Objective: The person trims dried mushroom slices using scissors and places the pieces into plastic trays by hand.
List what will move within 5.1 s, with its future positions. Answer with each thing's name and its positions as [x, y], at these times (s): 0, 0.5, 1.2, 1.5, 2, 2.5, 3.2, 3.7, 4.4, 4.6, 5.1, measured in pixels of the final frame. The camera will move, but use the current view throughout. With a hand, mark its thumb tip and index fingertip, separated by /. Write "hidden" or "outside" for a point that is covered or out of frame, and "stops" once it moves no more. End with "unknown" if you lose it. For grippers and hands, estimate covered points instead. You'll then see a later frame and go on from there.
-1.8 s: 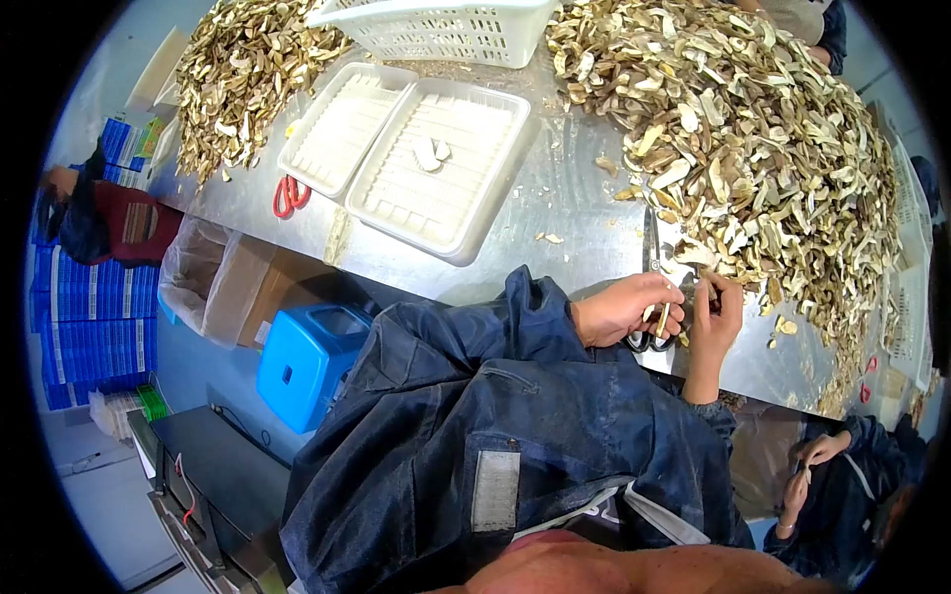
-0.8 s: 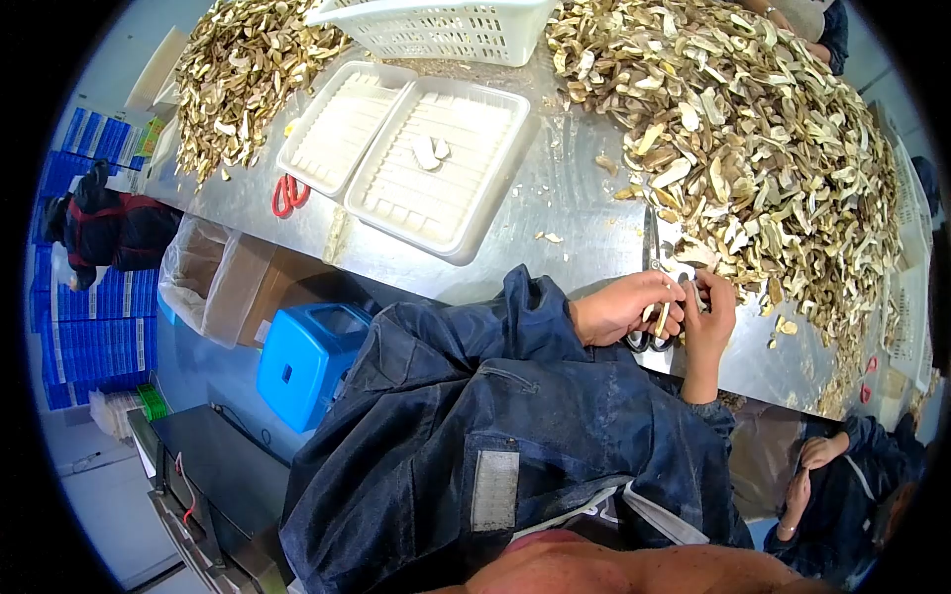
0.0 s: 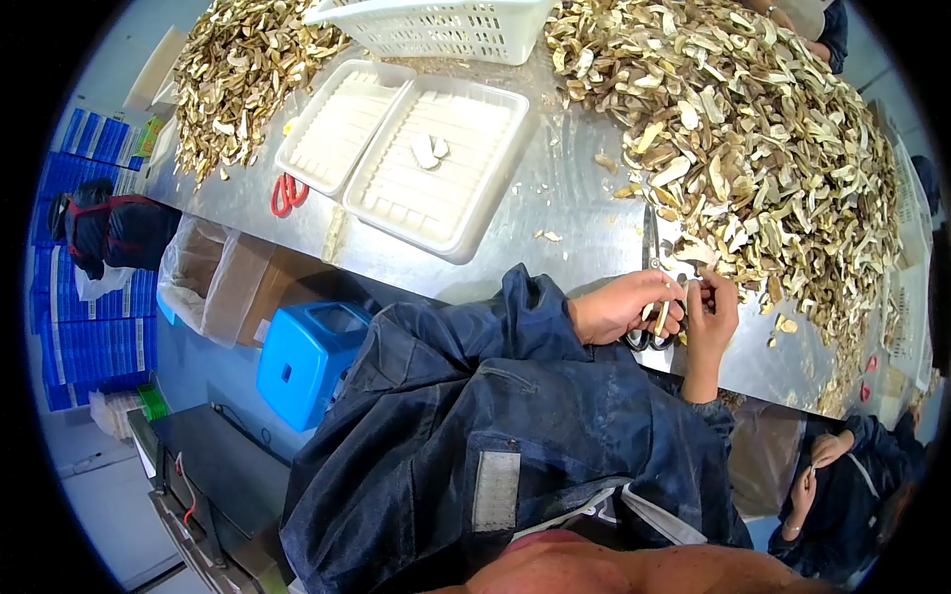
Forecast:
black-handled scissors: [651, 263] [651, 263] [651, 263] [651, 263] [651, 263] [651, 263] [643, 285] [655, 286] [628, 302] [627, 305] [632, 315]
bunch of pale mushroom slices: [660, 313] [659, 315] [646, 307] [639, 307] [639, 304] [640, 305] [582, 271] [560, 265] [569, 279] [566, 281] [558, 283]
large brown and white mushroom slice: hidden hidden [702, 256] [702, 256] [699, 255] [676, 260] [605, 234] [588, 223] [593, 247] [593, 250] [581, 263]
left hand: [673, 288]/[680, 296] [674, 290]/[680, 298] [662, 284]/[677, 293] [660, 281]/[673, 292] [657, 267]/[676, 286] [670, 272]/[678, 268] [616, 233]/[622, 239] [591, 233]/[591, 234] [602, 253]/[600, 256] [602, 256]/[599, 261] [599, 260]/[598, 265]
right hand: [695, 286]/[703, 273] [696, 287]/[702, 275] [712, 307]/[717, 306] [694, 307]/[704, 305] [705, 272]/[717, 256] [675, 289]/[693, 274] [650, 322]/[666, 297] [658, 310]/[679, 277] [615, 326]/[634, 302] [622, 329]/[634, 306] [626, 337]/[635, 312]

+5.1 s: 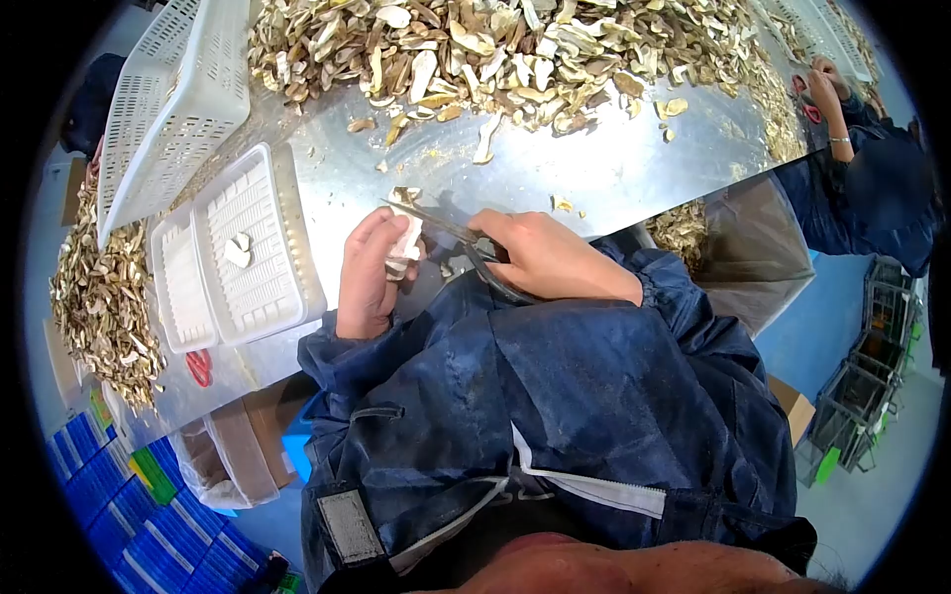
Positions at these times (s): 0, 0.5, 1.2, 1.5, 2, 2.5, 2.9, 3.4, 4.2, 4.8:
black-handled scissors: [470, 239] [465, 239] [465, 232] [467, 203] stops
bunch of pale mushroom slices: [398, 263] [397, 262] [387, 267] [228, 263] [249, 271] stops
large brown and white mushroom slice: [404, 227] [400, 224] [392, 236] [232, 245] [252, 227] stops
handful of small mushroom pieces: hidden hidden hidden hidden hidden hidden [417, 183] [422, 197] [361, 213] [354, 207]
left hand: [400, 219]/[406, 222] [397, 230]/[407, 215] [386, 227]/[396, 219] [233, 244]/[217, 231] [346, 185]/[339, 163] [389, 167]/[399, 151] [423, 195]/[422, 199] [426, 200]/[429, 211] [341, 172]/[362, 168] [335, 176]/[344, 160]
right hand: [480, 264]/[474, 233] [465, 293]/[474, 229] [474, 254]/[480, 222] [489, 223]/[488, 198] [479, 149]/[507, 145] [455, 158]/[464, 160] [416, 178]/[422, 180] [416, 178]/[428, 190] [434, 115]/[436, 108] [390, 137]/[390, 125]

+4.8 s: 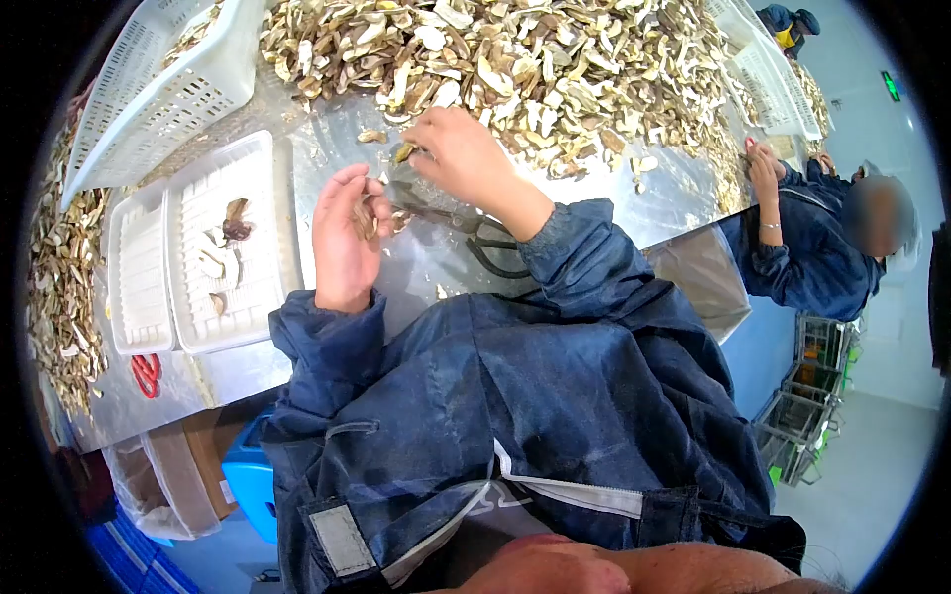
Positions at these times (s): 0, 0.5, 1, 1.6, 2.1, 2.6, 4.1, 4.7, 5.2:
handful of small mushroom pieces: [366, 217] [345, 212] [381, 175] [388, 185] [391, 222] [393, 233] [384, 203] [377, 192] [377, 185]
left hand: [354, 180]/[363, 167] [333, 183]/[336, 170] [378, 172]/[386, 164] [388, 178]/[398, 173] [390, 182]/[408, 200] [396, 190]/[415, 207] [384, 179]/[393, 182] [377, 174]/[379, 173] [394, 179]/[385, 176]
right hand: [413, 154]/[413, 142] [374, 147]/[385, 135] [389, 174]/[397, 158] [400, 170]/[399, 168] [407, 180]/[408, 179] [411, 193]/[414, 190] [473, 244]/[463, 214] [496, 255]/[485, 216] [504, 245]/[488, 196]

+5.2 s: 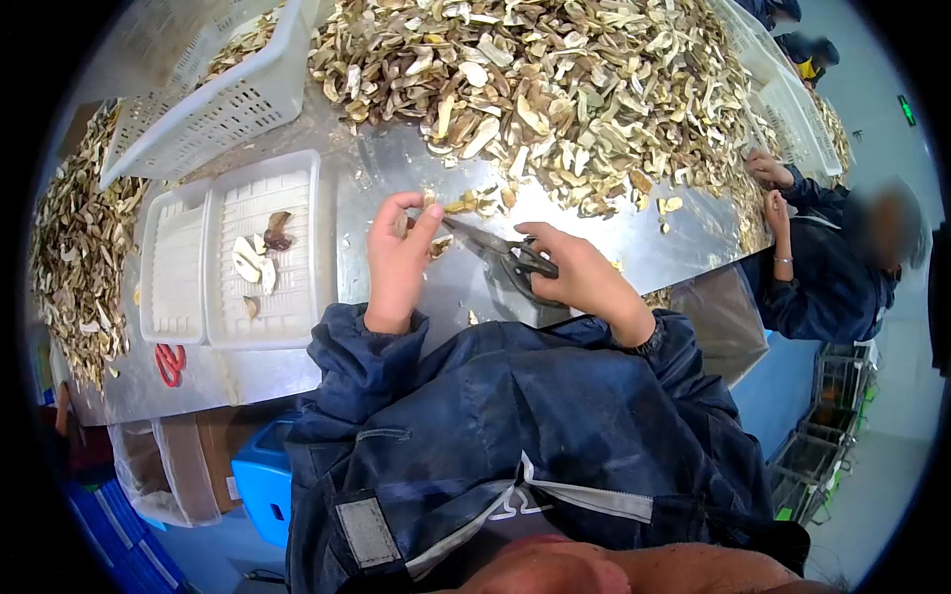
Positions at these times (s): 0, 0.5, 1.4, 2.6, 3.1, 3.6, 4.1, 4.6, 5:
handful of small mushroom pieces: [421, 212] [432, 212] [448, 222] [409, 241] [403, 240] [404, 241] [404, 235] [402, 240] [413, 224]
left hand: [438, 208]/[429, 205] [444, 214]/[441, 206] [448, 220]/[457, 217] [385, 201]/[402, 200] [380, 202]/[394, 199] [373, 205]/[385, 198] [358, 200]/[387, 186] [354, 202]/[379, 195] [363, 202]/[375, 190]
right hand: [535, 277]/[523, 230] [494, 280]/[506, 238] [511, 261]/[525, 236] [458, 172]/[466, 169] [425, 144]/[431, 129] [422, 158]/[435, 147] [404, 152]/[412, 148] [405, 166]/[416, 151] [369, 153]/[377, 138]

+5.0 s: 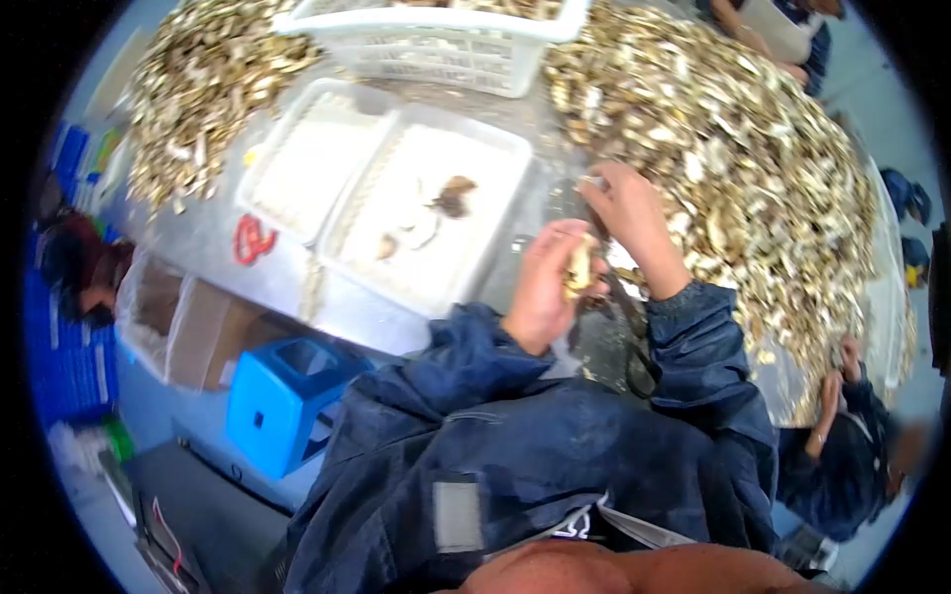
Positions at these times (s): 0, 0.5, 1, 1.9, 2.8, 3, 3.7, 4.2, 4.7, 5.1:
handful of small mushroom pieces: [580, 266] [596, 270] [595, 275] [594, 271] [401, 184] [417, 176] stops
left hand: [571, 231]/[582, 225] [570, 232]/[585, 232] [581, 231]/[594, 237] [573, 229]/[587, 238] [394, 160]/[399, 141] [423, 159]/[402, 130] [608, 349]/[624, 309] [646, 238]/[626, 228] [632, 210]/[619, 196] [622, 211]/[619, 198]
right hand: [588, 185]/[596, 174] [590, 214]/[604, 220] [589, 208]/[595, 231] [601, 218]/[599, 228] [673, 295]/[669, 298] [678, 325]/[676, 324] [658, 371]/[675, 349] [678, 376]/[693, 362] [701, 355]/[705, 351] [697, 353]/[700, 350]

